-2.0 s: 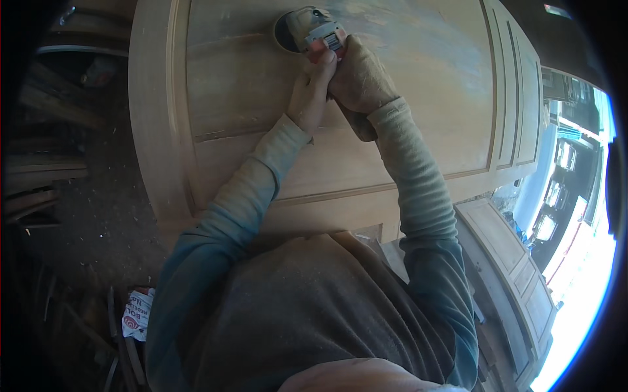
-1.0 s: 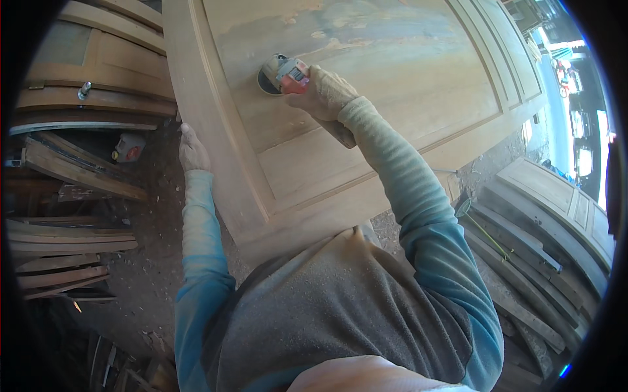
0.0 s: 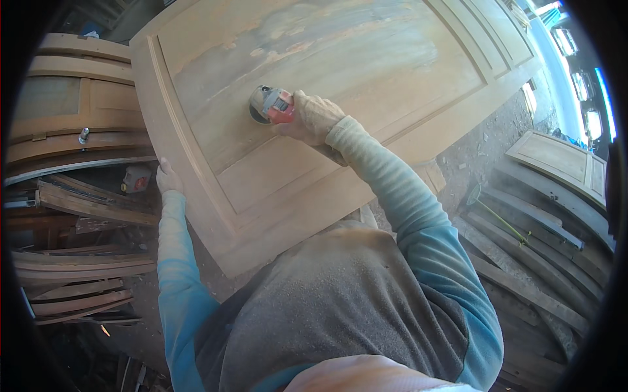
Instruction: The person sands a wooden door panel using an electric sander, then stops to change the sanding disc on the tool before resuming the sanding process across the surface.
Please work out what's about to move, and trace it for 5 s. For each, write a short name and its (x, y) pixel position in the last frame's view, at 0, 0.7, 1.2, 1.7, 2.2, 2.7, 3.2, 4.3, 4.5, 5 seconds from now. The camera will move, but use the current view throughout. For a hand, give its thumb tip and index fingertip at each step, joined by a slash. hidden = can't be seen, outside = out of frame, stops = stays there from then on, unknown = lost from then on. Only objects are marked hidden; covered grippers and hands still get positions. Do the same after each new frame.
red and grey electric disc sander: (289, 116) (467, 62) (370, 54) (343, 54) (437, 34) (298, 70) (256, 116) (432, 106) (471, 94) (417, 117)
left hand: (161, 157)/(166, 160) (157, 160)/(157, 169) (159, 156)/(160, 164) (159, 158)/(163, 166) (151, 172)/(152, 180) (155, 157)/(161, 161) (159, 150)/(166, 153) (164, 153)/(159, 155) (207, 176)/(198, 168) (449, 237)/(441, 222)
right hand: (286, 121)/(306, 99) (458, 51)/(464, 60) (358, 56)/(368, 59) (330, 54)/(340, 49) (431, 24)/(437, 25) (284, 77)/(293, 71) (238, 130)/(253, 113) (417, 102)/(425, 105) (461, 87)/(466, 90) (419, 125)/(423, 108)

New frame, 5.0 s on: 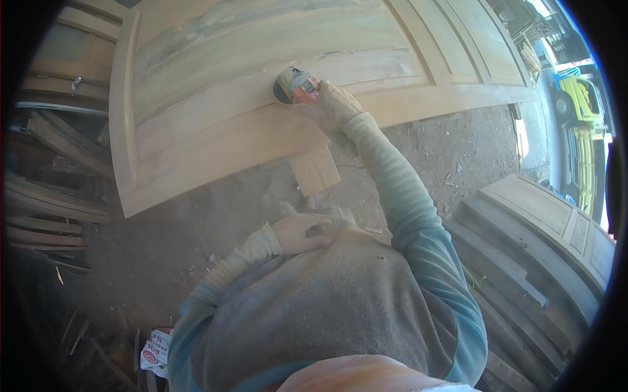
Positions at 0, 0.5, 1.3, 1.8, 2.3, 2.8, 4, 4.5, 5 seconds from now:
red and grey electric disc sander: (310, 98) (423, 84) (424, 49) (411, 30) outside (396, 10) outside outside outside
left hand: (325, 240)/(327, 222) (357, 211)/(352, 196) (438, 50)/(429, 55) (422, 24)/(412, 22) outside outside/(401, 1) outside outside outside
right hand: (305, 104)/(326, 92) (412, 82)/(418, 84) (423, 57)/(423, 48) (409, 37)/(404, 29) outside (393, 8)/(385, 2) outside outside (372, 5)/outside

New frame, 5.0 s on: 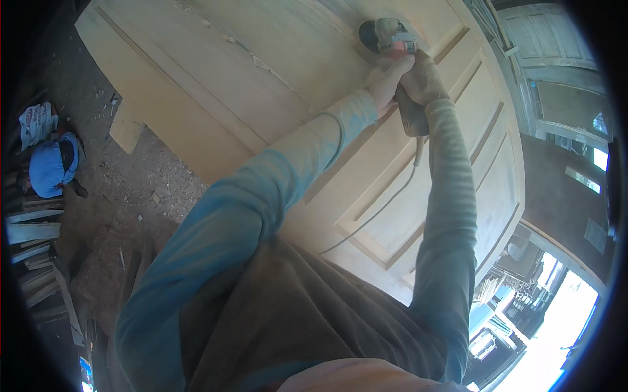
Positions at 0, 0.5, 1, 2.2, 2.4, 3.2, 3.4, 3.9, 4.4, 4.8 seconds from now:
red and grey electric disc sander: (401, 61) (403, 77) (421, 88) (413, 63) (406, 69) (393, 47) (392, 49) (386, 39) (356, 36) (274, 10)
left hand: (412, 63)/(414, 62) (422, 71)/(423, 71) (433, 86)/(433, 83) (425, 59)/(421, 60) (413, 69)/(414, 67) (398, 42)/(403, 48) (401, 45)/(405, 48) (390, 31)/(396, 39) (357, 24)/(369, 32) outside/(297, 4)
right hand: (388, 67)/(398, 53) (395, 76)/(403, 65) (413, 92)/(419, 79) (406, 67)/(411, 62) (396, 69)/(403, 63) (383, 51)/(388, 46) (384, 49)/(391, 48) (374, 39)/(382, 38) (346, 31)/(357, 40) (268, 8)/(299, 18)

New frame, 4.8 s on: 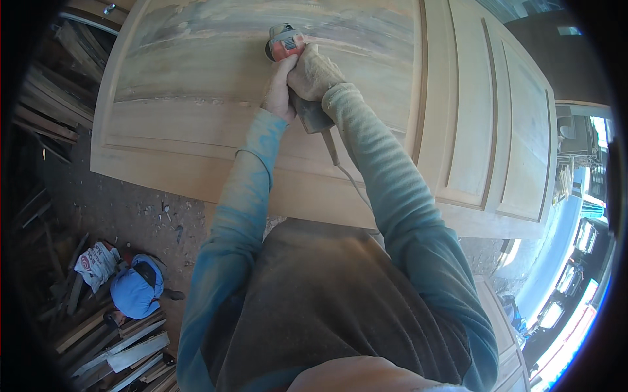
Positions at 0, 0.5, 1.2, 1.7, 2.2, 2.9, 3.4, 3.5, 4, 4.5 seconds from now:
red and grey electric disc sander: (292, 65) (375, 77) (272, 62) (421, 69) (417, 71) (397, 59) (411, 86) (421, 70) (431, 62) (434, 83)
left hand: (296, 56)/(305, 50) (382, 71)/(390, 70) (269, 51)/(286, 45) (427, 63)/(431, 68) (424, 63)/(424, 62) (401, 55)/(407, 55) (414, 82)/(416, 79) (425, 69)/(426, 69) (437, 67)/(439, 71) (440, 83)/(439, 82)
right hand: (289, 67)/(313, 59) (368, 76)/(385, 74) (273, 62)/(291, 58) (413, 66)/(415, 70) (411, 71)/(413, 66) (390, 64)/(393, 61) (400, 87)/(402, 72) (411, 75)/(411, 65) (425, 75)/(424, 63) (425, 86)/(423, 69)

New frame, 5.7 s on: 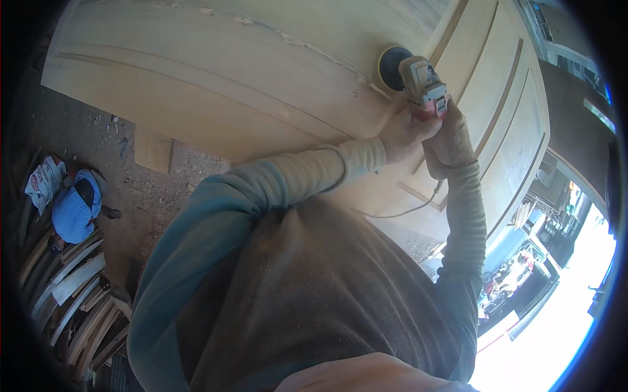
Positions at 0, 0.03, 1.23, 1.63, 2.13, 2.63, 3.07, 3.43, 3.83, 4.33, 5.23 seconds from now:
red and grey electric disc sander: (428, 106) (431, 104) (423, 100) (395, 118) (388, 128) (448, 17) (450, 26) (402, 30) (367, 93) (228, 37) (109, 20)
left hand: (437, 125)/(438, 116) (439, 126)/(440, 116) (427, 118)/(427, 104) (400, 148)/(404, 132) (400, 141)/(404, 132) (388, 87)/(370, 43) outside (276, 65)/(268, 14) (137, 12)/outside (99, 12)/(87, 9) unknown
right hand: (416, 118)/(423, 99) (417, 121)/(425, 101) (404, 115)/(412, 86) (376, 146)/(393, 119) (375, 145)/(388, 114) (431, 12)/(438, 16) (437, 22)/(442, 24) (384, 34)/(396, 28) (346, 82)/(363, 80) (204, 37)/(258, 27) (92, 28)/outside

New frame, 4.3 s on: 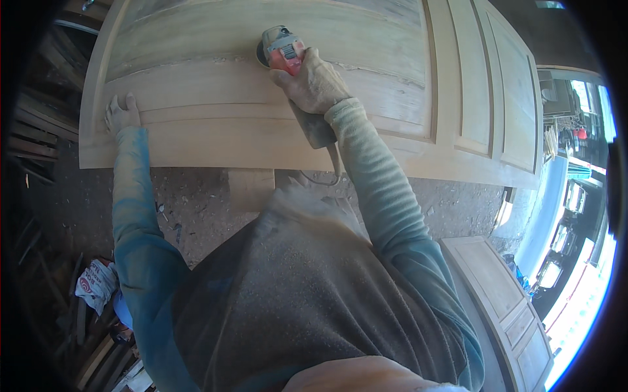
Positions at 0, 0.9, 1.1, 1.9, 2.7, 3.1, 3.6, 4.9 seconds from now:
red and grey electric disc sander: (296, 76) (167, 86) (229, 75) (394, 131) (143, 97) (233, 75) (400, 96) (405, 81)
left hand: (130, 95)/(113, 95) (106, 104)/(101, 101) (100, 104)/(91, 105) (88, 114)/(86, 129) (79, 123)/(88, 125) (86, 122)/(87, 127) (92, 120)/(86, 128) (86, 125)/(86, 132)
right hand: (281, 78)/(311, 65) (152, 93)/(184, 60) (210, 76)/(243, 60) (379, 115)/(386, 118) (127, 103)/(156, 81) (210, 71)/(241, 65) (388, 73)/(400, 82) (398, 61)/(408, 74)

